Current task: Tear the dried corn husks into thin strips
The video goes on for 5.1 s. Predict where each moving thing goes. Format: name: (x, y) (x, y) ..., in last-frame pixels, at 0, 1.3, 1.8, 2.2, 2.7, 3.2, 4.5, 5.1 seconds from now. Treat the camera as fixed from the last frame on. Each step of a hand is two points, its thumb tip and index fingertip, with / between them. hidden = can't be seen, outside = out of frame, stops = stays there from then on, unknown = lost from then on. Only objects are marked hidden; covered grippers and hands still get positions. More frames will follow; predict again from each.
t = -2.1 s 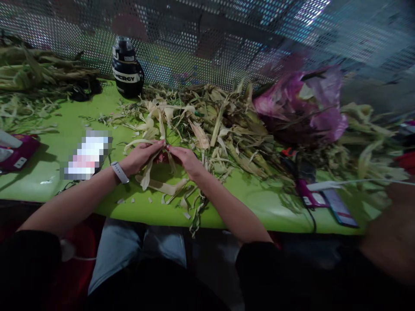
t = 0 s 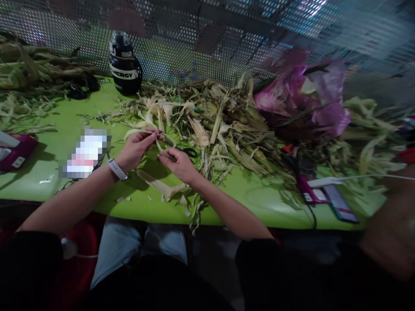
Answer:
knotted pale corn husk strips: (159, 142) (168, 146) (162, 141) (163, 150) (169, 150) (170, 148) (168, 149) (171, 146)
left hand: (159, 135)/(159, 134) (169, 151)/(168, 148) (161, 137)/(158, 139) (166, 161)/(163, 159) (167, 156)/(167, 146) (170, 152)/(166, 147) (164, 154)/(166, 160) (170, 156)/(167, 152)
right hand: (158, 158)/(162, 163) (172, 142)/(177, 147) (166, 147)/(166, 148) (167, 151)/(166, 151) (173, 142)/(174, 147) (174, 142)/(175, 146) (174, 144)/(171, 144) (177, 140)/(177, 143)

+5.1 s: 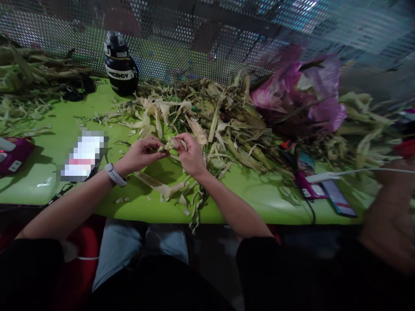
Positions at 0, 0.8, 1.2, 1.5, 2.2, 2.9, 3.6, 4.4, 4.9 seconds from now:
knotted pale corn husk strips: (169, 146) (162, 143) (158, 148) (158, 151) (163, 146) (160, 148) (162, 147) stops
left hand: (168, 156)/(165, 152) (160, 143)/(153, 139) (164, 149)/(158, 147) (165, 153)/(159, 150) (167, 149)/(159, 149) (168, 153)/(158, 149) (167, 151)/(159, 148) (168, 153)/(160, 148) (167, 155)/(160, 150)
right hand: (174, 140)/(175, 143) (177, 145)/(169, 142) (160, 157)/(159, 147) (163, 154)/(161, 152) (168, 148)/(164, 146) (165, 151)/(162, 149) (165, 150)/(163, 149) (166, 148)/(166, 148) (167, 147)/(171, 141)

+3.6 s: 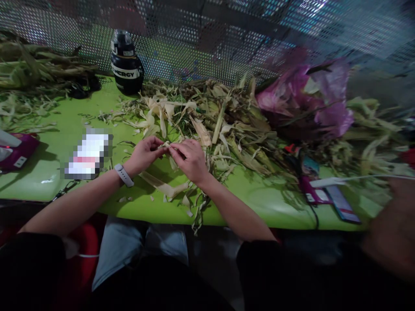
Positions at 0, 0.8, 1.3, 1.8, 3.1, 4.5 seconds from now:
knotted pale corn husk strips: (167, 147) (168, 146) (169, 147) (172, 150) (180, 163) (174, 145)
left hand: (172, 151)/(164, 147) (173, 153)/(165, 147) (171, 155)/(165, 150) (172, 158)/(172, 156) (180, 166)/(176, 173) (173, 147)/(171, 150)
right hand: (170, 150)/(168, 148) (171, 148)/(171, 148) (172, 147)/(176, 141) (173, 147)/(175, 147) (175, 143)/(176, 146) (184, 132)/(183, 134)

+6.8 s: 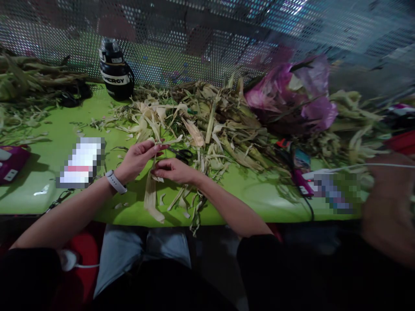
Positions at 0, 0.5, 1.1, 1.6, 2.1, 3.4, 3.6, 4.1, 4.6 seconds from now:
knotted pale corn husk strips: (156, 155) (162, 149) (165, 148) (167, 150) (165, 149) (159, 142) (160, 141) (166, 148) (164, 150)
left hand: (163, 147)/(163, 152) (162, 149)/(161, 153) (165, 151)/(167, 145) (162, 152)/(164, 145) (162, 149)/(160, 149) (159, 147)/(153, 139) (159, 147)/(155, 140) (164, 153)/(162, 145) (163, 154)/(163, 149)
right hand: (152, 175)/(159, 178) (165, 154)/(170, 162) (168, 147)/(173, 156) (172, 144)/(174, 152) (169, 145)/(171, 151) (161, 161)/(160, 148) (160, 159)/(161, 146) (168, 144)/(170, 148) (169, 147)/(170, 151)

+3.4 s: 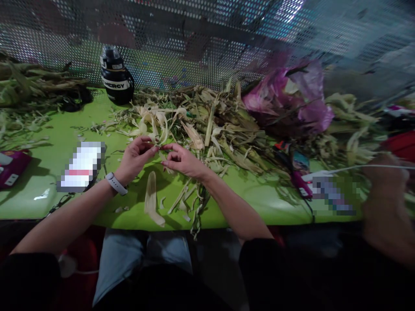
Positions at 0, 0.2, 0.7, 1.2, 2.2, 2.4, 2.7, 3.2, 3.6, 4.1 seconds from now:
knotted pale corn husk strips: (160, 145) (160, 145) (166, 151) (164, 154) (167, 165) (167, 165) (168, 165) (165, 154) (168, 157) (164, 147)
left hand: (159, 150)/(153, 143) (159, 150)/(155, 143) (164, 157)/(162, 149) (163, 158)/(164, 153) (168, 167)/(168, 172) (168, 168)/(168, 174) (168, 171)/(167, 178) (165, 156)/(162, 159) (170, 164)/(169, 171) (167, 156)/(163, 161)
right hand: (161, 164)/(161, 151) (161, 162)/(161, 149) (168, 148)/(170, 152) (169, 150)/(170, 154) (167, 156)/(164, 153) (165, 156)/(163, 153) (166, 152)/(163, 151) (173, 142)/(167, 144) (170, 146)/(166, 149) (174, 140)/(172, 150)

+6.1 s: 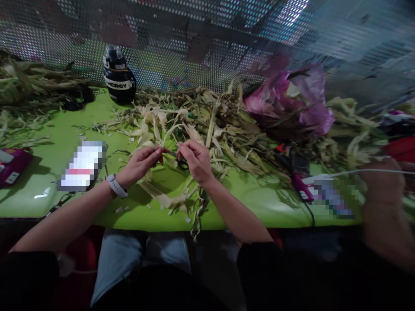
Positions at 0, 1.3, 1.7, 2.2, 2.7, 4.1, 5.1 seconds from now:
knotted pale corn husk strips: (166, 149) (166, 159) (168, 151) stops
right hand: (178, 145)/(178, 156) (163, 159)/(163, 159) (175, 145)/(173, 151) (175, 151)/(168, 148) (164, 161)/(163, 159) (165, 154)/(165, 157) (168, 156)/(161, 160)

